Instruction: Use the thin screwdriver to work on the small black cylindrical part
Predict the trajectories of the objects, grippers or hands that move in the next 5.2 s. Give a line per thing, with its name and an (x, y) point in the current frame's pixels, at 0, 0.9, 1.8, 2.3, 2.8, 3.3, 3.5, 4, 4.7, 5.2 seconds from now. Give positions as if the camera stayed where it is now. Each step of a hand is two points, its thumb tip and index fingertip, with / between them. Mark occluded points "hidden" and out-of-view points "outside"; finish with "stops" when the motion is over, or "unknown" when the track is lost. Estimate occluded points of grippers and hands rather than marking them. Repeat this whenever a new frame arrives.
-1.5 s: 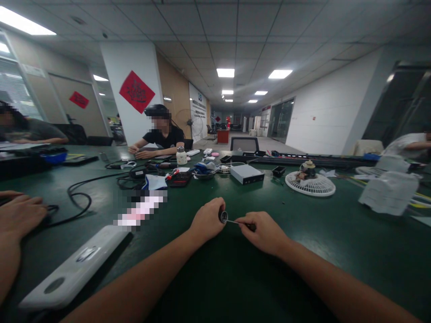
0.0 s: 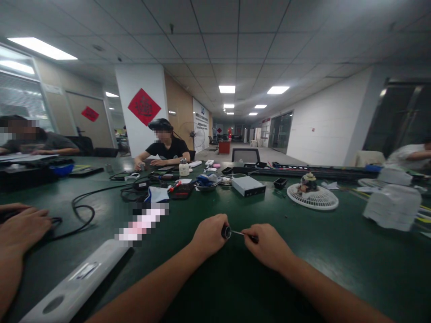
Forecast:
small black cylindrical part: (226, 231) (226, 232) (228, 232) (229, 232) (226, 226) (234, 234) (235, 235) (236, 238) (227, 229) (228, 233)
thin screwdriver: (245, 235) (243, 236) (245, 238) (246, 238) (246, 231) (253, 224) (255, 219) (255, 222) (247, 230) (245, 238)
left hand: (224, 233)/(227, 230) (223, 234)/(228, 231) (227, 236)/(235, 226) (226, 237)/(236, 226) (224, 232)/(229, 216) (236, 242)/(239, 232) (238, 244)/(241, 232) (240, 249)/(244, 236) (227, 234)/(229, 227) (226, 234)/(228, 230)
right hand: (246, 236)/(243, 244) (244, 238)/(239, 243) (244, 239)/(239, 244) (245, 241)/(245, 249) (244, 251)/(249, 249) (253, 239)/(248, 239) (251, 234)/(255, 238) (247, 236)/(259, 237) (247, 231)/(244, 232) (244, 239)/(235, 238)

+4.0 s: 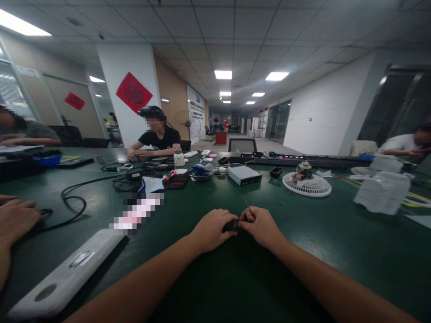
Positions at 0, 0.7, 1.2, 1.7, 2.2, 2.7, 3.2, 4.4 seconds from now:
small black cylindrical part: (231, 225) (222, 217) (223, 221) (221, 218) (226, 222) (223, 218) (228, 224) (222, 219)
thin screwdriver: (250, 209) (241, 217) (240, 225) (240, 213) (238, 216) (246, 213) (243, 215) (240, 224)
left hand: (235, 235)/(239, 223) (222, 221)/(224, 215) (221, 222)/(223, 218) (220, 222)/(223, 216) (225, 227)/(231, 221) (222, 224)/(227, 217) (234, 231)/(235, 222) (223, 222)/(223, 216)
right hand: (241, 223)/(253, 223) (242, 219)/(238, 219) (239, 226)/(230, 225) (241, 224)/(239, 224) (231, 230)/(234, 231) (241, 225)/(241, 225) (238, 224)/(235, 222) (240, 225)/(233, 225)

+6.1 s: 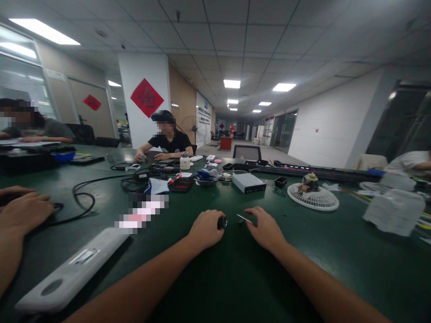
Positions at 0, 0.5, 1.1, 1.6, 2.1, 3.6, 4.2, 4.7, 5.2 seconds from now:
small black cylindrical part: (222, 222) (229, 226) (233, 235) (233, 231) (233, 233) (228, 228) (228, 231) (227, 228) (226, 226)
thin screwdriver: (250, 222) (254, 223) (251, 223) (251, 225) (247, 230) (247, 233) (246, 235) (247, 227) (244, 233)
left hand: (222, 229)/(226, 222) (232, 235)/(235, 223) (239, 246)/(241, 235) (241, 241)/(240, 231) (239, 243)/(241, 232) (227, 231)/(229, 227) (227, 232)/(230, 231) (224, 231)/(231, 227) (224, 232)/(227, 225)
right hand: (248, 223)/(245, 215) (246, 229)/(241, 224) (241, 236)/(242, 233) (242, 232)/(241, 231) (243, 234)/(241, 235) (244, 235)/(237, 234) (243, 238)/(237, 237) (242, 234)/(242, 229) (241, 235)/(238, 236)

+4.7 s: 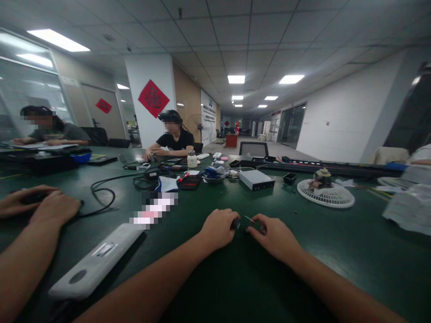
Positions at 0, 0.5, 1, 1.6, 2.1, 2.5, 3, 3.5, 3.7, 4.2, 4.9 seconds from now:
thin screwdriver: (256, 223) (253, 229) (258, 219) (255, 221) (254, 227) (253, 230) (253, 229) (250, 231) (258, 221) stops
left hand: (233, 227)/(239, 223) (232, 228)/(235, 221) (245, 234)/(243, 224) (246, 237)/(247, 228) (235, 225)/(233, 219) (234, 226)/(236, 219) (232, 227)/(236, 221) (230, 224)/(235, 221) (231, 225)/(233, 218) (240, 229)/(242, 222) (243, 233)/(245, 225)

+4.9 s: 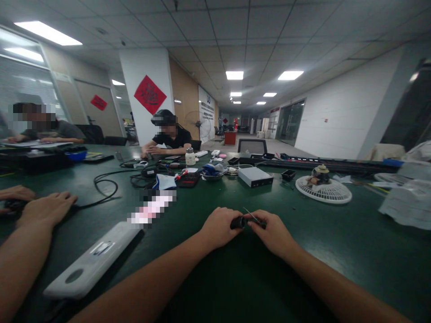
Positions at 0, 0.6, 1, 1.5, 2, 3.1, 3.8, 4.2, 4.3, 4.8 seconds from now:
thin screwdriver: (255, 219) (257, 217) (251, 222) (253, 225) (252, 231) (254, 228) (256, 217) (254, 217) (254, 218) (253, 221)
left hand: (242, 230)/(243, 223) (246, 236)/(246, 228) (245, 239)/(249, 229) (235, 225)/(233, 218) (234, 229)/(238, 224) (236, 224)/(234, 218) (247, 234)/(246, 225) (249, 238)/(246, 227) (249, 238)/(246, 228) (241, 229)/(238, 222)
right hand: (251, 224)/(244, 219) (250, 226)/(248, 226) (247, 229)/(249, 228) (254, 223)/(250, 224) (251, 231)/(247, 232) (250, 244)/(256, 239) (250, 222)/(245, 223) (249, 226)/(247, 225) (248, 228)/(247, 227) (251, 223)/(249, 222)

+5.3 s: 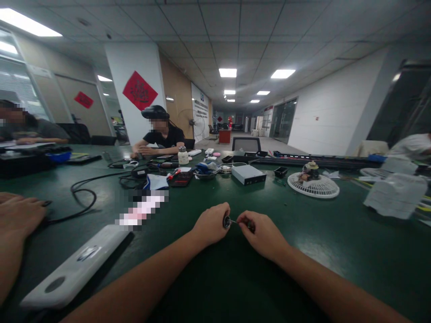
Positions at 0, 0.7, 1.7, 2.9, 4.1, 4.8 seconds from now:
thin screwdriver: (242, 223) (241, 226) (249, 213) (246, 216) (245, 226) (245, 217)
left hand: (227, 222)/(227, 219) (226, 222)/(228, 219) (233, 225)/(231, 219) (233, 227)/(234, 222) (225, 223)/(232, 223) (219, 219)/(227, 212)
right hand: (242, 224)/(237, 225) (242, 227)/(237, 226) (240, 225)/(241, 226) (243, 218)/(242, 211) (244, 228)/(238, 228) (241, 225)/(240, 222)

